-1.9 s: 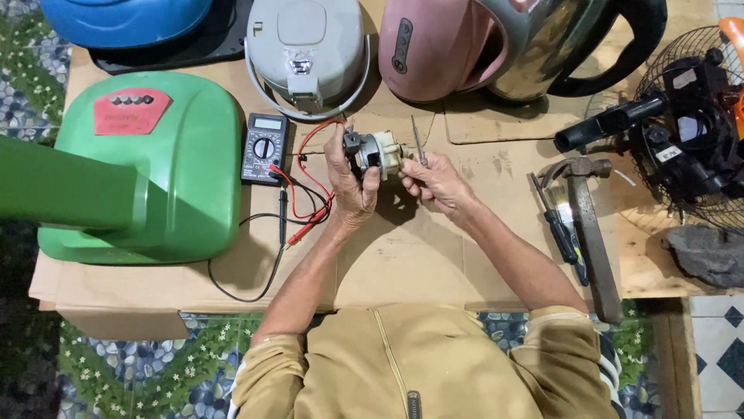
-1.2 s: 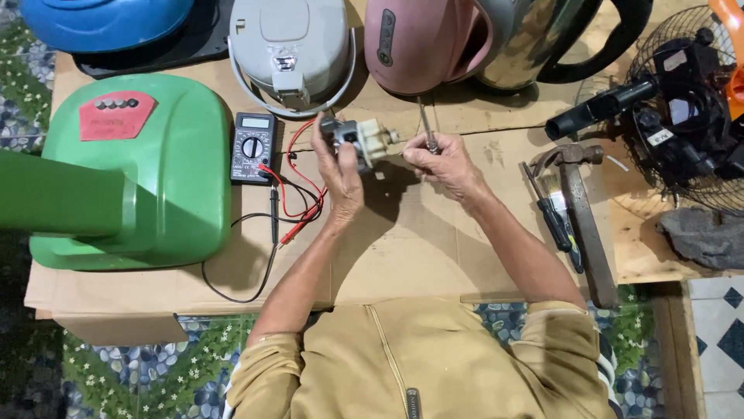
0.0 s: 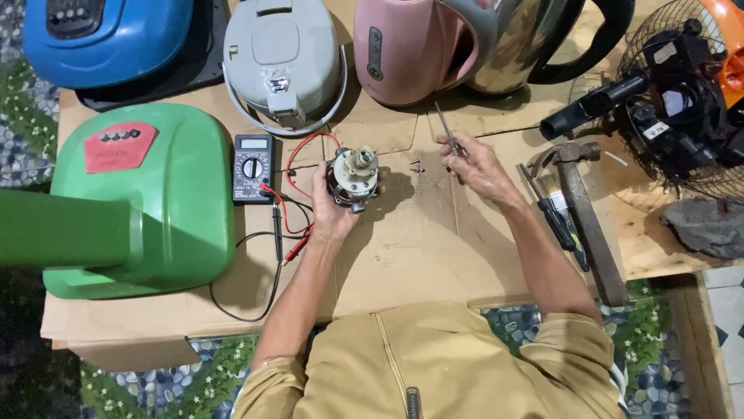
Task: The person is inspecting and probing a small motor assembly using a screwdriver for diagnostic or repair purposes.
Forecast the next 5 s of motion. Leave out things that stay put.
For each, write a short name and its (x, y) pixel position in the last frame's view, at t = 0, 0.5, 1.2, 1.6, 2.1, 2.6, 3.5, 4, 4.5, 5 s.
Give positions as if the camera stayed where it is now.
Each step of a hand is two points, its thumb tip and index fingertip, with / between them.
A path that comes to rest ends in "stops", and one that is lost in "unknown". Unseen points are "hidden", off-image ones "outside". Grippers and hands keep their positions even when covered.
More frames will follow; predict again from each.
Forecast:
small motor with cream plastic housing: (353, 175) (349, 166) (343, 128) (348, 126) (346, 128) (342, 133) (333, 150) (340, 168) (344, 173) (346, 175)
clear-handled screwdriver: (452, 142) (443, 136) (460, 135) (454, 139) (447, 142) (439, 144) (420, 155) (426, 161) (430, 169) (429, 173)
left hand: (321, 153)/(357, 149) (317, 145)/(357, 139) (299, 109)/(345, 89) (311, 105)/(344, 88) (309, 109)/(343, 93) (306, 117)/(336, 99) (299, 138)/(303, 108) (316, 156)/(314, 131) (317, 160)/(324, 143) (322, 163)/(328, 150)
right hand: (448, 163)/(441, 142) (443, 150)/(447, 125) (449, 142)/(469, 125) (444, 138)/(463, 123) (443, 139)/(456, 129) (435, 143)/(447, 131) (415, 155)/(423, 145) (429, 161)/(433, 155) (435, 165)/(438, 156) (433, 173)/(436, 163)

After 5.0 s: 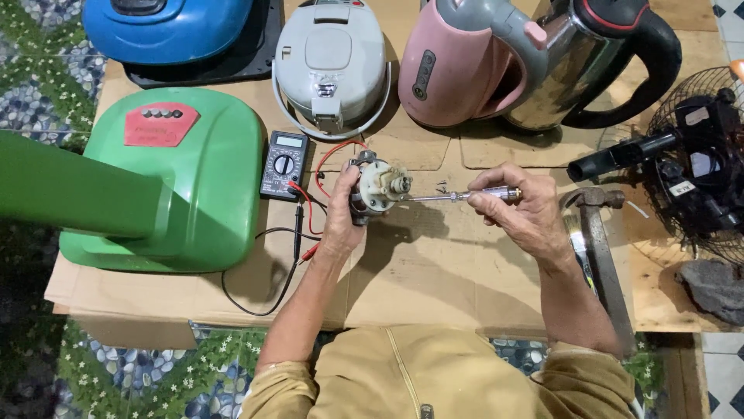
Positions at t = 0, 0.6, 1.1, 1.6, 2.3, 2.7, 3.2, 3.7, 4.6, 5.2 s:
clear-handled screwdriver: (465, 196) (466, 197) (465, 204) (463, 210) (454, 214) (452, 213) (448, 214) (461, 215) stops
left hand: (356, 170)/(363, 158) (351, 168)/(365, 157) (357, 172)/(358, 153) (356, 179)/(346, 147) (350, 179)/(340, 141) (348, 173)/(344, 141) (362, 172)/(371, 168) (360, 172)/(370, 158) (354, 174)/(361, 148) (363, 191)/(342, 142)
right hand: (469, 195)/(474, 187) (471, 196)/(474, 186) (466, 204)/(467, 196) (474, 208)/(462, 201) (455, 217)/(450, 217) (458, 220)/(458, 215) (463, 220)/(462, 218) (467, 228)/(461, 209) (473, 208)/(468, 231) (466, 207)/(460, 226)

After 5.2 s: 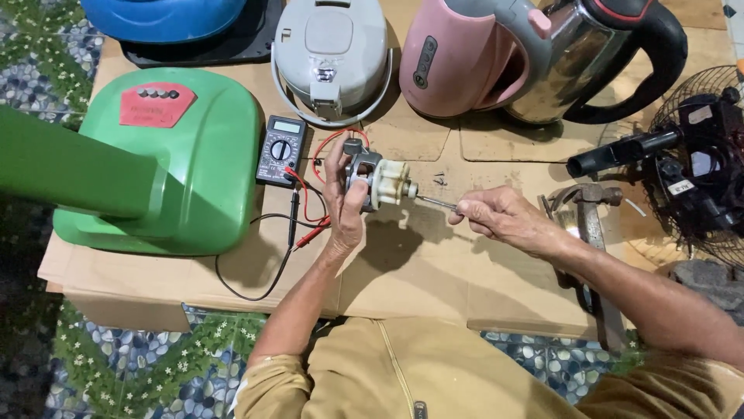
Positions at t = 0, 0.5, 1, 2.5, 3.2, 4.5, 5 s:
clear-handled screwdriver: (458, 208) (451, 209) (444, 216) (444, 206) (458, 198) stops
left hand: (359, 182)/(340, 132) (348, 176)/(340, 139) (365, 167)/(376, 164) (363, 160)/(371, 158) (363, 158)/(366, 148) (371, 155)/(366, 140) (364, 157)/(362, 143)
right hand: (462, 202)/(456, 221) (453, 209)/(454, 224) (463, 224)/(453, 206) (451, 213)/(445, 201) (461, 199)/(474, 194) (465, 193)/(469, 189) (460, 201)/(463, 194)

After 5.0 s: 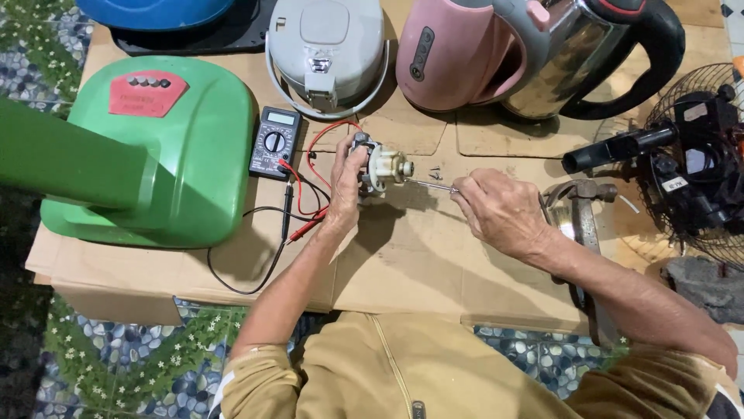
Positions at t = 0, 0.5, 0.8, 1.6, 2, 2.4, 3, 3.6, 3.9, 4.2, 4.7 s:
left hand: (362, 149)/(360, 135) (362, 149)/(364, 139) (362, 147)/(363, 133) (373, 143)/(369, 125) (369, 149)/(365, 122) (368, 151)/(371, 132) (371, 151)/(367, 128) (363, 153)/(358, 125) (356, 156)/(351, 128) stops
right hand: (458, 195)/(461, 187) (459, 196)/(465, 192) (459, 195)/(461, 188) (466, 179)/(471, 177) (456, 186)/(460, 177) (459, 176)/(464, 182) (460, 186)/(457, 186) (452, 189)/(453, 183) (448, 189)/(444, 180) (443, 181)/(444, 177) (456, 184)/(448, 172)

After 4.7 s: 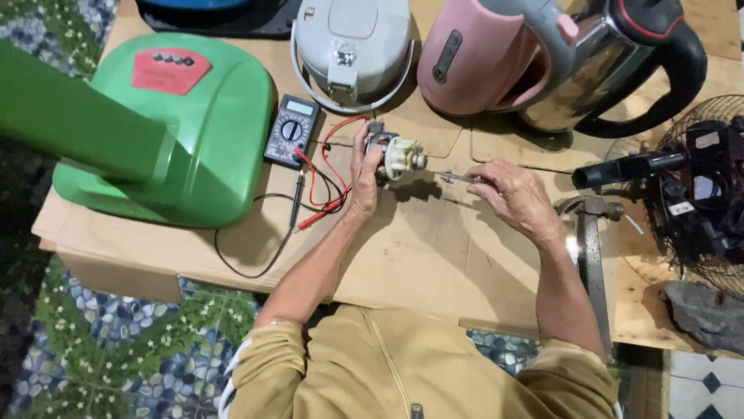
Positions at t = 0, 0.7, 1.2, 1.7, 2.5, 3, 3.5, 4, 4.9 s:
small motor with cream plastic housing: (394, 156) (387, 146) (386, 142) (384, 145) (390, 149) (388, 147) (389, 148) (391, 149) (404, 153)
clear-handled screwdriver: (465, 178) (468, 146) (477, 165) (467, 165) (468, 166) (465, 166) (468, 162) (473, 162) (488, 184)
left hand: (375, 146)/(369, 119) (363, 127)/(388, 126) (364, 127)/(389, 120) (363, 132)/(383, 124) (367, 135)/(392, 132) (363, 133)/(388, 127) (364, 133)/(389, 130) (358, 135)/(390, 127) (376, 142)/(383, 110)
right hand: (470, 186)/(463, 172) (473, 152)/(484, 127) (477, 169)/(486, 152) (468, 166)/(478, 155) (468, 163)/(476, 153) (468, 163)/(475, 153) (470, 157)/(479, 150) (476, 152)/(484, 149) (491, 184)/(496, 174)

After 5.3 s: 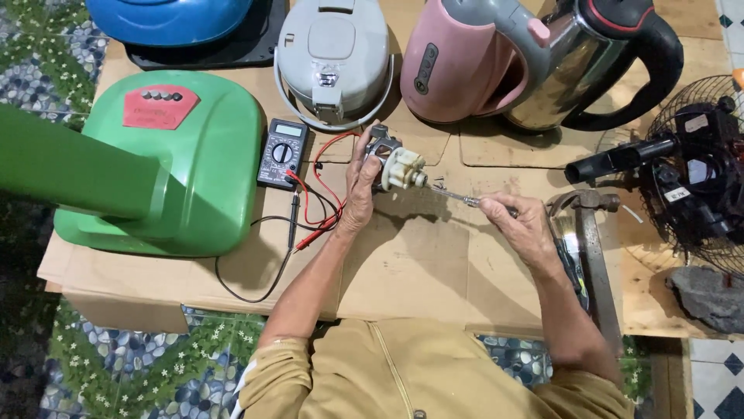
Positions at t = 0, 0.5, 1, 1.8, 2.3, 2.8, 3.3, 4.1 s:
small motor with cream plastic housing: (395, 163) (399, 159) (400, 153) (407, 155) (408, 155) stops
clear-handled screwdriver: (472, 201) (455, 219) (458, 212) (469, 206) (474, 206) stops
left hand: (371, 156)/(369, 122) (388, 144)/(388, 112) (387, 137)/(388, 108) (393, 140)/(390, 110) (394, 143)/(390, 115) (393, 140)/(391, 115) (397, 139)/(393, 114) (402, 144)/(396, 120)
right hand: (481, 199)/(473, 196) (464, 225)/(448, 233) (462, 221)/(452, 215) (470, 208)/(462, 211) (475, 207)/(475, 199) (474, 208)/(478, 195) (480, 207)/(477, 197) (478, 202)/(484, 191)

